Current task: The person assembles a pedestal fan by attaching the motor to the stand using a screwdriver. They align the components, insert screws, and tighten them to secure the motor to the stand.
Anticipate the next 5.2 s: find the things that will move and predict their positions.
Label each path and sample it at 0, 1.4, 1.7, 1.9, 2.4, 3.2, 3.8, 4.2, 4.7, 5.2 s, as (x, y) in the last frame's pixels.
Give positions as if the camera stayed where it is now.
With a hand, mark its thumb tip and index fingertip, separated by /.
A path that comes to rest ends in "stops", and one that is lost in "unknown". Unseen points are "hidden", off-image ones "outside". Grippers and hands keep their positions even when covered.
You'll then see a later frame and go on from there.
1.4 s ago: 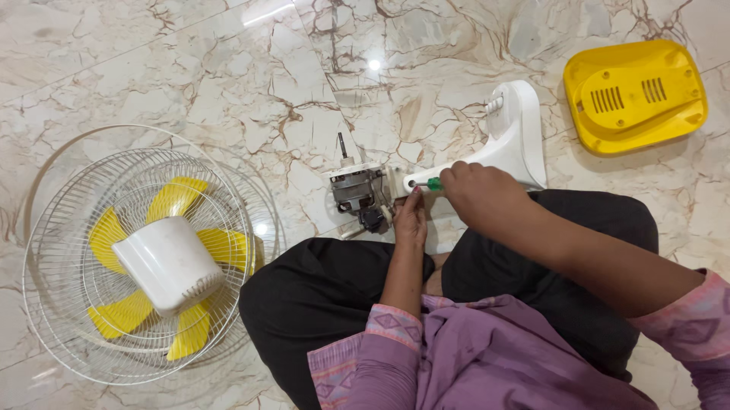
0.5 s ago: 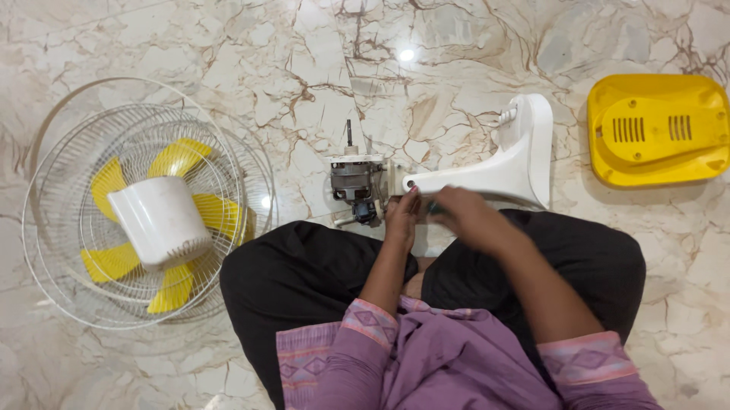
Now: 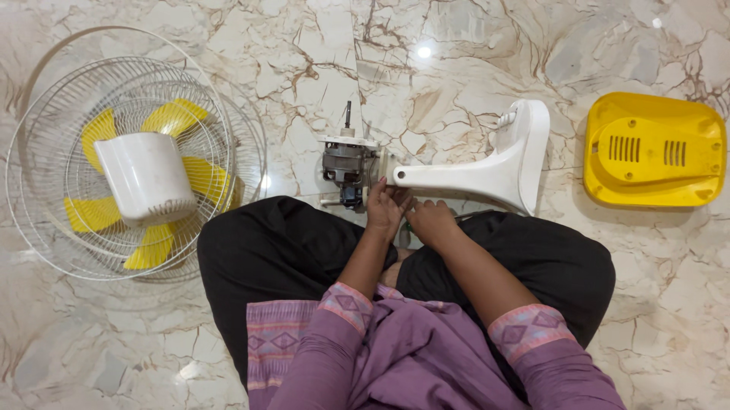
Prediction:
white plastic fan stand: (498, 173) (501, 178) (506, 183) (510, 180) (492, 166) (525, 139) (533, 145) (531, 153) (509, 161) (508, 163)
metal fan motor: (346, 162) (336, 151) (338, 151) (337, 144) (335, 137) (347, 117) (354, 124) (353, 142) (338, 200) (342, 202)
left hand: (382, 180)/(395, 177) (315, 191)/(342, 174) (315, 186)/(345, 174) (313, 180)/(340, 172) (323, 160)/(325, 155) (385, 118)/(362, 103) (380, 127)/(352, 106) (423, 170)/(415, 163) (387, 175)/(397, 173) (388, 173)/(398, 172)
right hand: (417, 224)/(414, 217) (402, 174)/(409, 152) (402, 164)/(410, 152) (406, 151)/(412, 146) (407, 151)/(417, 128) (431, 135)/(428, 106) (437, 136)/(430, 117) (437, 140)/(427, 127) (414, 155)/(408, 146) (415, 153)/(414, 143)

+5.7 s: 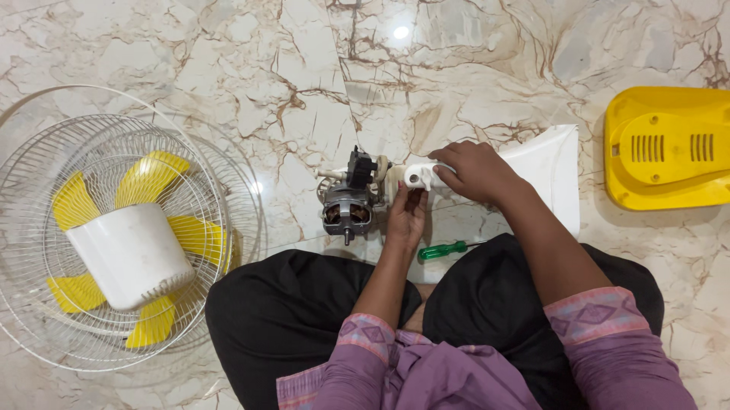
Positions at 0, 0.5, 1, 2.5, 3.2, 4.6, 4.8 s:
white plastic fan stand: (529, 169) (527, 166) (518, 171) (519, 184) (546, 176) (579, 277) (575, 290)
metal fan motor: (347, 208) (346, 209) (346, 209) (345, 208) (350, 212) (366, 230) (364, 227)
left hand: (401, 184)/(411, 179) (409, 188)/(416, 183) (406, 188)/(418, 181) (403, 184)/(415, 178) (393, 185)/(408, 174) (403, 199)/(417, 204) (402, 205)/(413, 207)
right hand: (438, 171)/(433, 157) (437, 173)/(432, 164) (426, 185)/(424, 175) (435, 194)/(436, 178) (457, 200)/(458, 158) (469, 223)/(468, 193) (464, 237)/(456, 200)

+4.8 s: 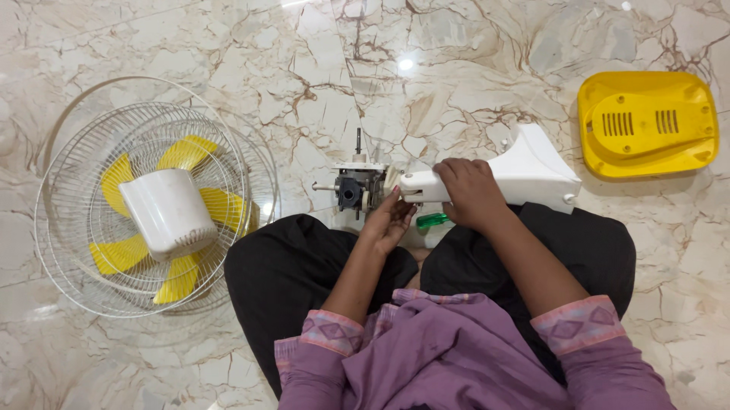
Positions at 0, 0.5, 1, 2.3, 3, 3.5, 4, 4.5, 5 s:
green-handled screwdriver: (440, 219) (440, 219) hidden (419, 173) (410, 173) (407, 172) (404, 168) (405, 177) (415, 167)
white plastic fan stand: (513, 175) (481, 159) (487, 158) stops
metal fan motor: (358, 186) (340, 186) stops
left hand: (396, 190)/(407, 194) (384, 191)/(394, 192) (388, 196)/(396, 199) (391, 185)/(399, 190) (391, 185)/(396, 188) (390, 185)/(397, 188) (391, 184)/(396, 184) (391, 185)/(396, 186) (394, 189)/(403, 193)
right hand: (449, 204)/(437, 168) (428, 199)/(411, 174) (409, 234)/(408, 227) (428, 178)/(433, 158) (400, 171)/(415, 169) (416, 174)/(407, 155) (386, 161)/(412, 167) (416, 182)/(406, 163) (399, 166)/(423, 166)

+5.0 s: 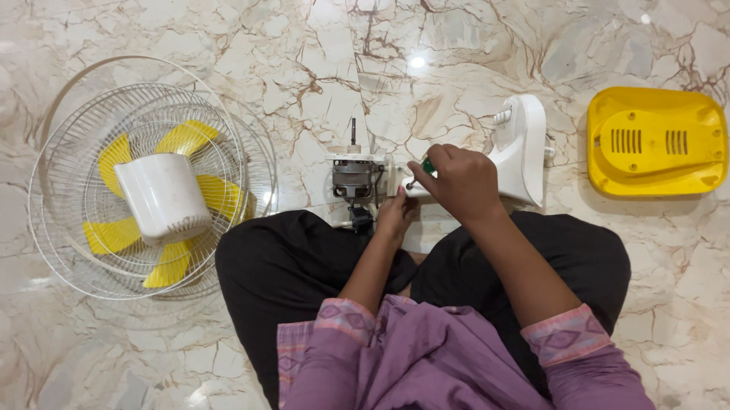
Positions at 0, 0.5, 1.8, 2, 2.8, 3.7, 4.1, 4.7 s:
green-handled screwdriver: (428, 166) (419, 173) (424, 163) (413, 167) (417, 177) (426, 169) (422, 174) (419, 179)
left hand: (401, 187)/(410, 191) (416, 184)/(413, 168) (415, 177)/(414, 157) (409, 176)/(412, 156) (418, 180)/(423, 153) (422, 184)/(419, 163) (416, 184)/(420, 167) (411, 187)/(412, 170)
right hand: (411, 164)/(435, 166) (399, 167)/(420, 166) (410, 171)/(428, 157) (422, 185)/(417, 163) (429, 182)/(419, 165) (424, 178)/(421, 158) (431, 184)/(422, 157) (422, 190)/(417, 164)

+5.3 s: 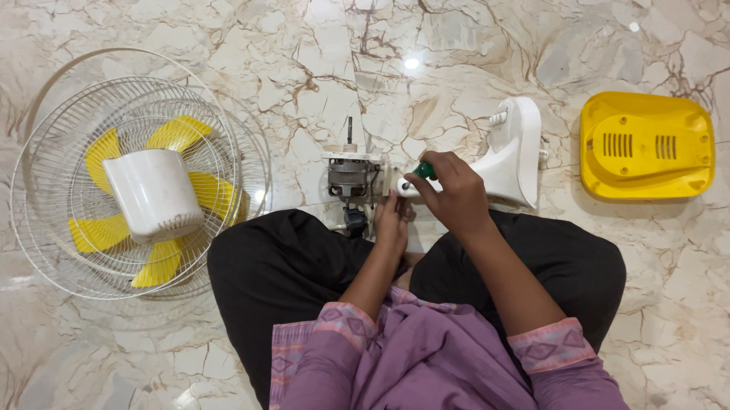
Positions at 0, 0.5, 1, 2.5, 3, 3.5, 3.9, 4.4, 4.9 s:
green-handled screwdriver: (422, 172) (417, 181) (428, 177) (401, 183) (406, 183) (401, 186) (406, 185) (401, 187) (431, 186)
right hand: (407, 176)/(424, 158) (427, 191)/(414, 168) (412, 175)/(435, 170) (422, 183)/(414, 167) (425, 182)/(430, 176) (427, 190)/(426, 183) (426, 188)/(434, 190) (426, 194)/(432, 189) (437, 183)/(454, 192)

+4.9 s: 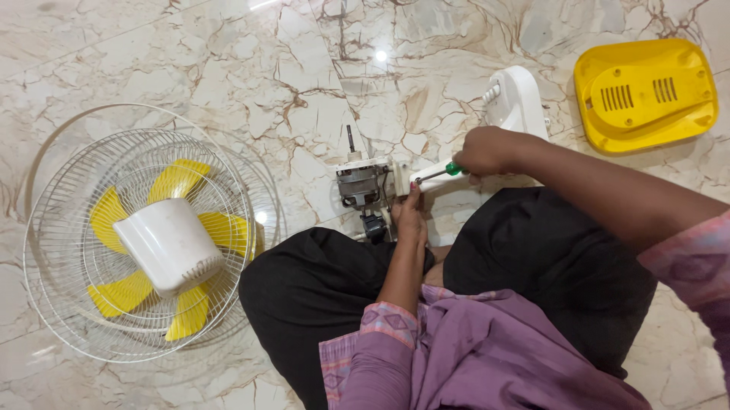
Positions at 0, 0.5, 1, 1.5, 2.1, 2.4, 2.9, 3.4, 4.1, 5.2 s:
green-handled screwdriver: (451, 170) (425, 180) (436, 178) (428, 178) (458, 187) (424, 180) (431, 175) (423, 182) (437, 175) (452, 148)
right hand: (457, 166)/(475, 171) (448, 189)/(454, 182) (448, 180)/(452, 163) (447, 176)/(449, 173) (467, 203)/(469, 179) (450, 196)/(451, 185) (450, 171)/(454, 168) (449, 190)/(442, 185) (439, 180)/(441, 161) (457, 145)/(462, 127)

